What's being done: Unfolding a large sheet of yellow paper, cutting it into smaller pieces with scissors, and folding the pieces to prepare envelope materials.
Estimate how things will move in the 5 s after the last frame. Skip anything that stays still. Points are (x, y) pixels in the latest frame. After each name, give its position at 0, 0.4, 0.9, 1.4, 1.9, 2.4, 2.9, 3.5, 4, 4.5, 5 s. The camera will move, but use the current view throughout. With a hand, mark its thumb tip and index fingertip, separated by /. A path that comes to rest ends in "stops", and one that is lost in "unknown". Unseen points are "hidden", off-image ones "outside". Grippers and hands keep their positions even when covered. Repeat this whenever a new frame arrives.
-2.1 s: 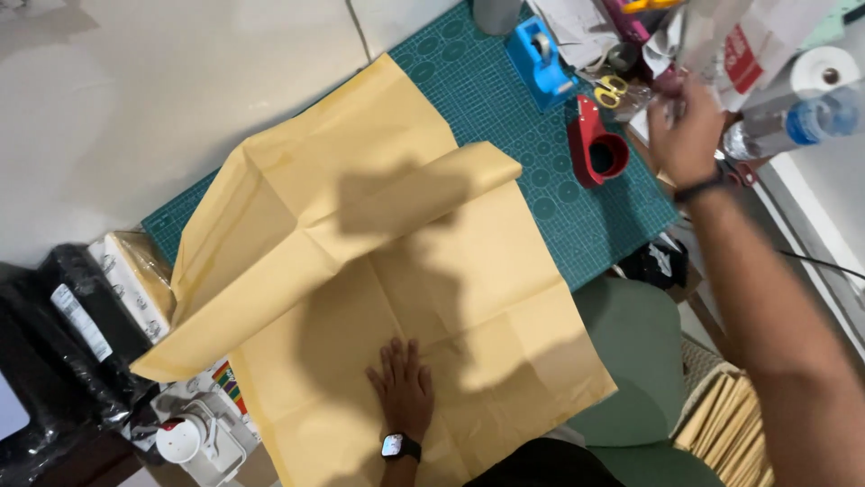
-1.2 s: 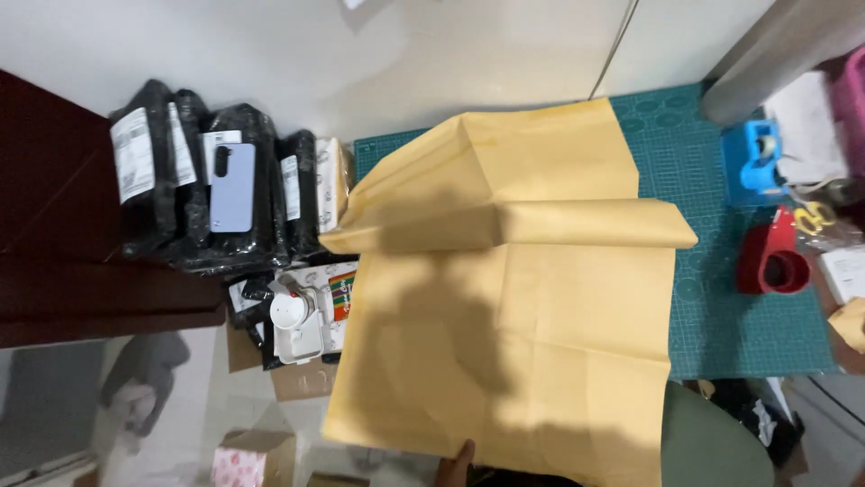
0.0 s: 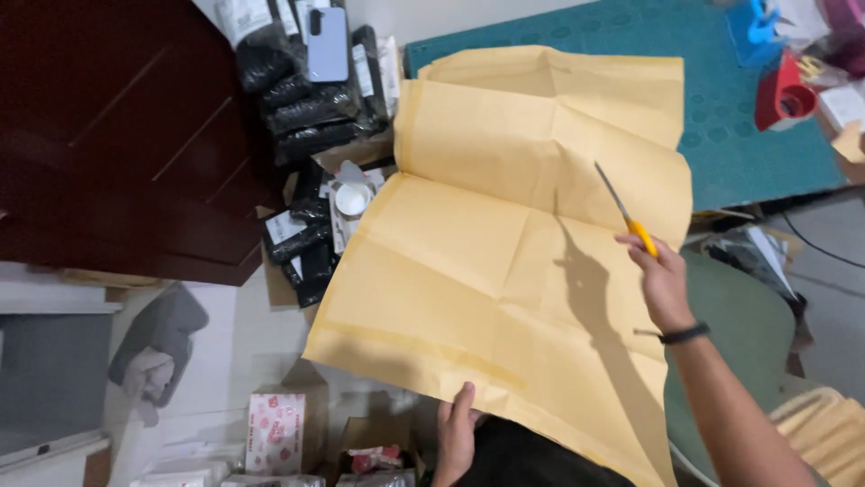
large yellow paper sheet: (520, 250) (528, 226) (545, 185) (554, 166) (526, 235) (530, 248) (544, 256) (540, 266) (533, 274) (535, 280) (537, 283)
large orange-handled scissors: (632, 223) (573, 118) (589, 108) (672, 153) (712, 476) (658, 474) outside outside outside outside outside
left hand: (468, 384)/(468, 404) (497, 381)/(485, 373) (518, 338)/(503, 336) (496, 323)/(489, 341) (458, 372)/(466, 399) (455, 402)/(468, 400) (592, 449)/(579, 444) (632, 436)/(627, 433) (638, 447)/(627, 445) (636, 454)/(634, 464) (639, 453)/(636, 462)
right hand: (634, 247)/(623, 237) (567, 160)/(560, 137) (573, 151)/(579, 135) (657, 187)/(655, 174) (730, 475)/(709, 456) (618, 468)/(629, 456) outside outside outside outside outside

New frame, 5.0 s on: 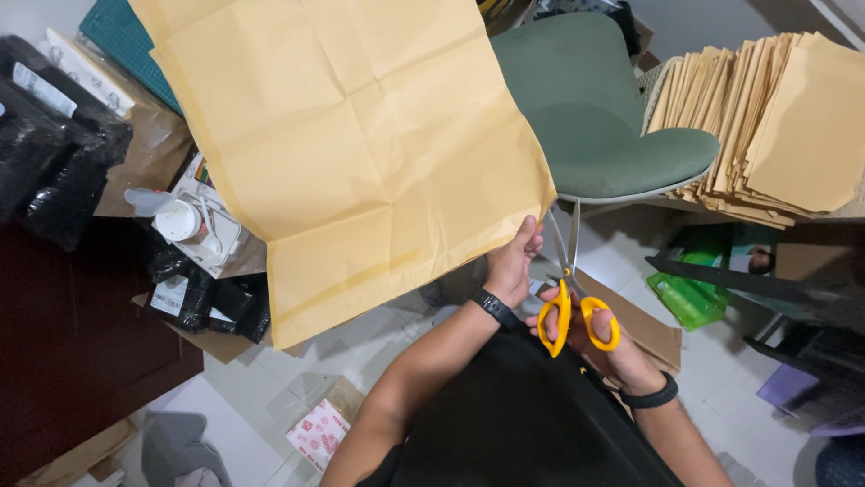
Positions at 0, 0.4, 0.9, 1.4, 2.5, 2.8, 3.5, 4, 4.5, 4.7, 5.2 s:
large yellow paper sheet: (358, 146) (361, 148) (360, 149) (359, 151) (366, 153) (363, 155) (374, 158) stops
large orange-handled scissors: (569, 281) (570, 284) (569, 288) (565, 289) (575, 276) (569, 274) (559, 274) (551, 257) (547, 237) (552, 216) (542, 203)
left hand: (531, 213)/(539, 222) (532, 214)/(537, 223) (531, 216)/(534, 225) (529, 216)/(532, 224) (535, 230)/(534, 241) (513, 243)/(517, 255) (528, 241)/(538, 245) (510, 244)/(526, 254) (517, 258)/(531, 268) (518, 265)/(532, 275) (503, 285)/(516, 298)
right hand: (613, 311)/(540, 301) (611, 314)/(538, 303) (610, 320)/(538, 306) (606, 321)/(535, 307) (620, 290)/(545, 290) (606, 281)/(546, 291) (571, 274)/(543, 296) (571, 249)/(549, 285) (564, 225)/(551, 249) (570, 204)/(552, 228) (559, 194)/(539, 218)

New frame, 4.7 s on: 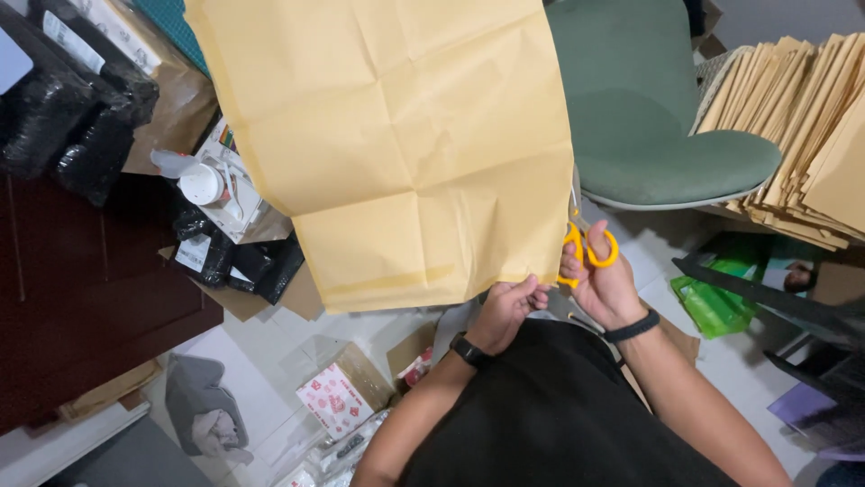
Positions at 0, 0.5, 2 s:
large yellow paper sheet: (399, 142) (395, 147) (388, 167)
large orange-handled scissors: (577, 230) (568, 214) (553, 199)
left hand: (535, 273)/(548, 285) (516, 294)/(529, 308) (463, 406)/(474, 398)
right hand: (598, 220)/(576, 242) (588, 208)/(563, 229) (579, 196)/(542, 211)

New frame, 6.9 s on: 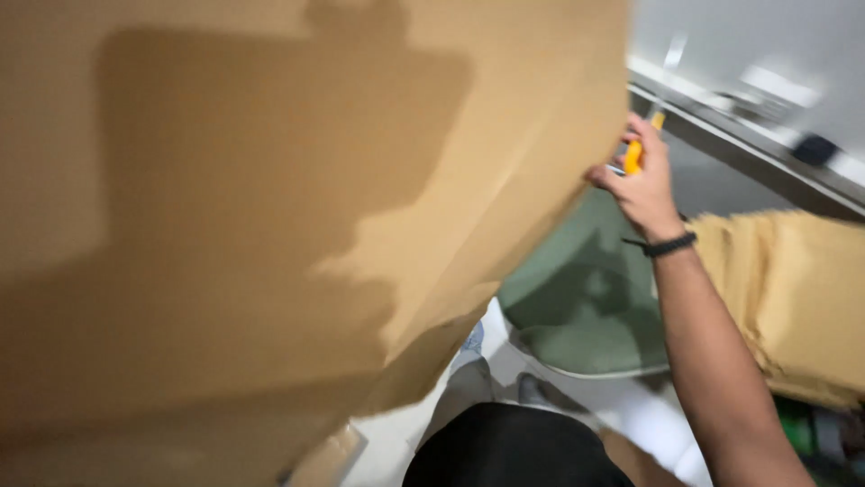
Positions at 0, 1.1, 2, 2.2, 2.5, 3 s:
large yellow paper sheet: (297, 203) (613, 275) (608, 292) (602, 303) (615, 288) (645, 295)
large orange-handled scissors: (649, 133) outside outside outside outside outside
right hand: (589, 169)/(625, 121) outside outside outside outside outside

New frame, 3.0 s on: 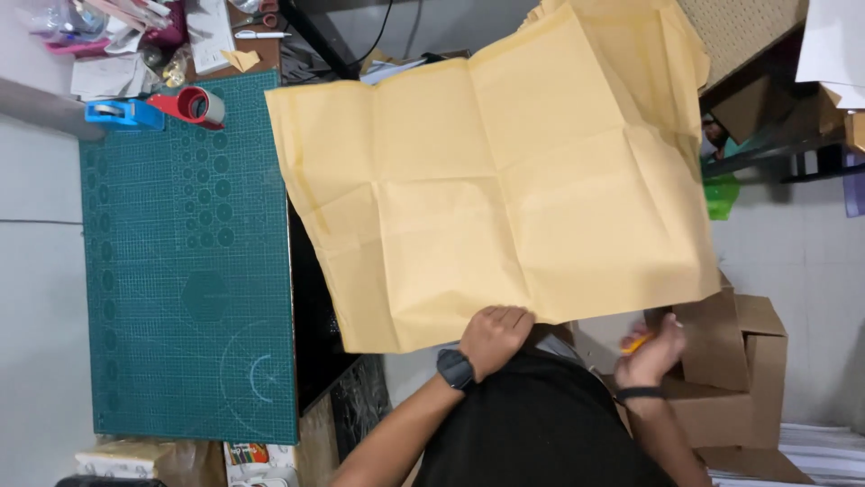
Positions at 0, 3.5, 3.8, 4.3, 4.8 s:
large yellow paper sheet: (497, 189) (210, 337) (217, 332) (216, 333) (199, 327)
large orange-handled scissors: (639, 340) hidden (417, 345) (417, 285) (435, 273)
left hand: (529, 320)/(529, 318) (261, 377)/(237, 365) (271, 370)/(245, 369) (322, 374)/(291, 352) (303, 359)/(288, 340)
right hand: (674, 317)/(667, 325) (417, 368)/(445, 362) (374, 369)/(405, 375) (414, 335)/(406, 320) (427, 315)/(420, 303)

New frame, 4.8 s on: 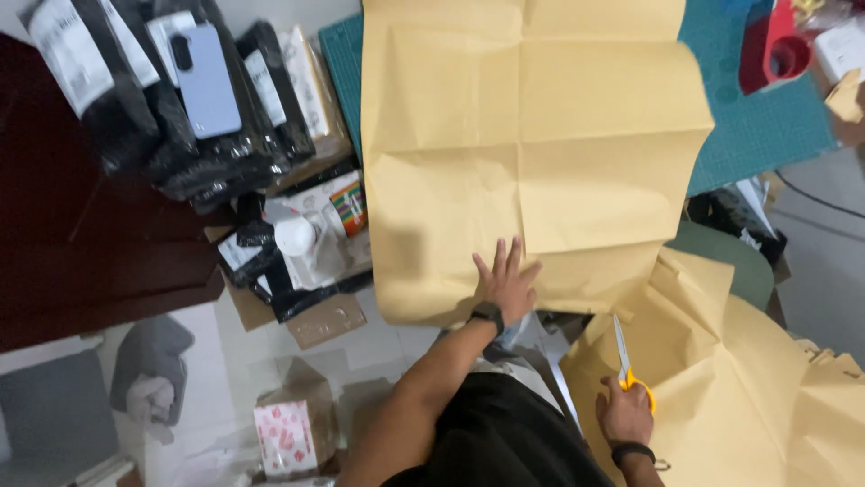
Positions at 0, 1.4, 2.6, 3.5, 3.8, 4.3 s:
large yellow paper sheet: (524, 156) (540, 77) (505, 46) (495, 68) stops
large orange-handled scissors: (627, 375) (718, 137) stops
left hand: (531, 293)/(539, 264) (372, 119)/(374, 138) (352, 203)/(356, 206) (472, 167)/(460, 144) (467, 152)/(455, 128) (466, 153)/(452, 121)
right hand: (601, 396)/(604, 379) (724, 105)/(711, 117) (698, 85)/(702, 80) (531, 132)/(523, 105) (520, 114)/(514, 86) (449, 29)/(448, 4)

